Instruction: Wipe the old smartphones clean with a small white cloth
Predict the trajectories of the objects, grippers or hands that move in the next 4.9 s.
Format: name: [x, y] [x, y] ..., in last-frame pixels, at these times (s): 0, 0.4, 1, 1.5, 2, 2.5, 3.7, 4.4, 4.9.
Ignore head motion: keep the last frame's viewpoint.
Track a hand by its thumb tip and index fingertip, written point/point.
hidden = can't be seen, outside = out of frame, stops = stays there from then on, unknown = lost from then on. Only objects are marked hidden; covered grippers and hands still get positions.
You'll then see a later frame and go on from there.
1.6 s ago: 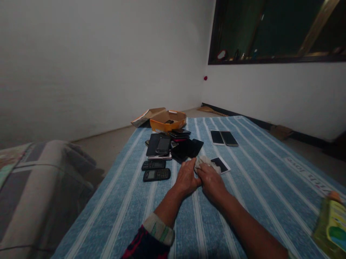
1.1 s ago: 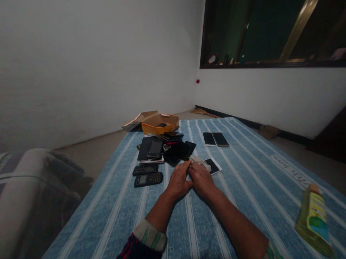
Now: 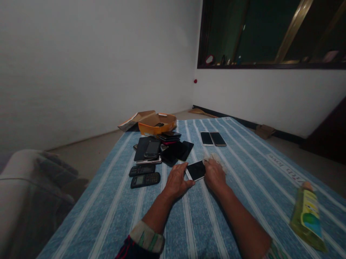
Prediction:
small white cloth: [215, 163] [213, 160] [210, 162] [213, 161] [207, 162] [207, 170] [198, 169] [198, 165] [198, 162]
right hand: [208, 166]/[203, 165] [207, 166]/[202, 164] [202, 169]/[198, 168] [207, 166]/[201, 165] [199, 172]/[194, 169] [201, 182]/[193, 174] [192, 179]/[186, 176] [189, 173]/[185, 171] [188, 172]/[184, 169]

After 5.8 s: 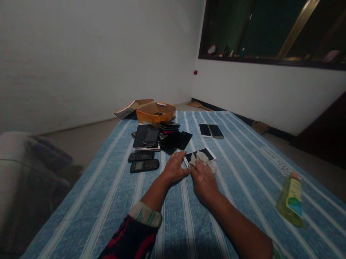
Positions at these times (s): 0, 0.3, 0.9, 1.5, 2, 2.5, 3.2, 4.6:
small white cloth: [203, 160] [212, 157] [205, 159] [218, 157] [211, 149] [206, 145] [206, 144] [202, 147]
left hand: [188, 171]/[187, 152] [188, 171]/[188, 153] [191, 168]/[188, 154] [191, 167]/[184, 157] [189, 167]/[187, 153] [189, 167]/[190, 154] [189, 167]/[192, 155] [189, 160]/[191, 161]
right hand: [196, 173]/[190, 166] [206, 169]/[200, 162] [200, 171]/[193, 166] [209, 165]/[204, 161] [204, 161]/[198, 152] [200, 157]/[194, 150] [200, 157]/[193, 151] [193, 160]/[189, 158]

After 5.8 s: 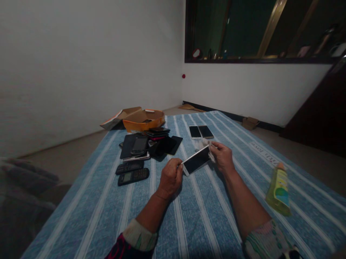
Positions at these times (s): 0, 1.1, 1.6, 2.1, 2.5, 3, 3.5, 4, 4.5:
white smartphone: [196, 160] [183, 165] [179, 164] [176, 164] stops
small white cloth: [205, 147] [188, 145] [182, 148] [175, 146] [181, 147] [175, 146] [181, 146] [179, 146] [177, 145]
left hand: [180, 165]/[184, 165] [181, 156]/[184, 156] [173, 152]/[176, 158] [172, 152]/[176, 155] stops
right hand: [207, 147]/[208, 142] [188, 152]/[184, 151] [186, 155]/[181, 153] [177, 155]/[168, 155] [184, 151]/[179, 149] [177, 155]/[168, 153] [183, 152]/[176, 150] [180, 153]/[174, 150] [179, 154]/[173, 151]

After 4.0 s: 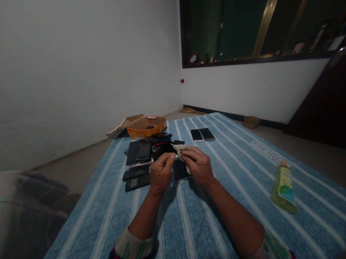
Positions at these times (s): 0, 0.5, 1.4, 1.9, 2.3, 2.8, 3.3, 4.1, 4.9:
white smartphone: [181, 167] [180, 167] [180, 167] [181, 167] [181, 166] [181, 165] [180, 165] [184, 161] [196, 166]
small white cloth: [181, 150] [180, 149] [182, 150] [187, 154] [189, 155] [191, 164] [191, 163] [194, 158] [192, 157]
left hand: [174, 156]/[179, 157] [174, 156]/[179, 157] [174, 155]/[178, 157] [174, 154]/[178, 157] [173, 154]/[177, 157] [171, 154]/[174, 158] [170, 153]/[173, 158] [171, 153]/[175, 158] [181, 163]/[184, 168]
right hand: [182, 156]/[177, 154] [182, 157]/[176, 155] [182, 156]/[179, 153] [188, 152]/[186, 149] [188, 152]/[187, 148] [187, 157]/[185, 153] [187, 157]/[185, 153] [190, 153]/[186, 151] [186, 165]/[184, 168]

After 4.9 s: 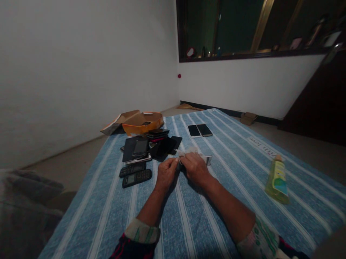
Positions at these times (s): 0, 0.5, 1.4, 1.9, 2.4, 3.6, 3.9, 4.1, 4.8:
white smartphone: [194, 162] [192, 163] [192, 163] [197, 169] [198, 165] [197, 169] [195, 169] [195, 169] [198, 165]
small white cloth: [189, 153] [194, 152] [203, 155] [209, 160] [192, 158] [197, 166] [194, 163] [193, 162] [190, 169]
left hand: [178, 159]/[181, 164] [178, 160]/[180, 165] [181, 165]/[183, 165] [189, 185]/[189, 171] [189, 178]/[187, 158] [190, 180]/[193, 172] [190, 180]/[192, 174] [190, 181]/[192, 173] [190, 181]/[193, 170]
right hand: [183, 161]/[182, 164] [190, 160]/[187, 162] [203, 161]/[199, 164] [210, 164]/[204, 166] [185, 172]/[180, 174] [197, 157]/[194, 154] [196, 165]/[193, 165] [197, 168]/[193, 166] [191, 171]/[188, 172]

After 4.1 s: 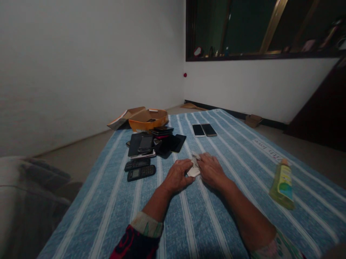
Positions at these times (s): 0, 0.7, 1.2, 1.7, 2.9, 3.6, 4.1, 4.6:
white smartphone: [198, 168] [201, 163] [201, 164] [202, 164] [199, 165] [200, 163] [197, 165] [195, 160]
small white cloth: [197, 160] [193, 167] [197, 166] [192, 167] [205, 156] [192, 160] [197, 160] [196, 165]
left hand: [193, 179]/[195, 171] [193, 179]/[196, 169] [193, 180]/[195, 168] [193, 177]/[197, 169] [193, 179]/[189, 156] [191, 177]/[189, 155] [191, 177]/[189, 154] [188, 174]/[184, 153]
right hand: [200, 167]/[196, 164] [194, 170]/[191, 170] [201, 164]/[200, 163] [192, 169]/[191, 164] [204, 159]/[200, 156] [194, 165]/[189, 161] [197, 163]/[192, 161] [197, 167]/[191, 163]

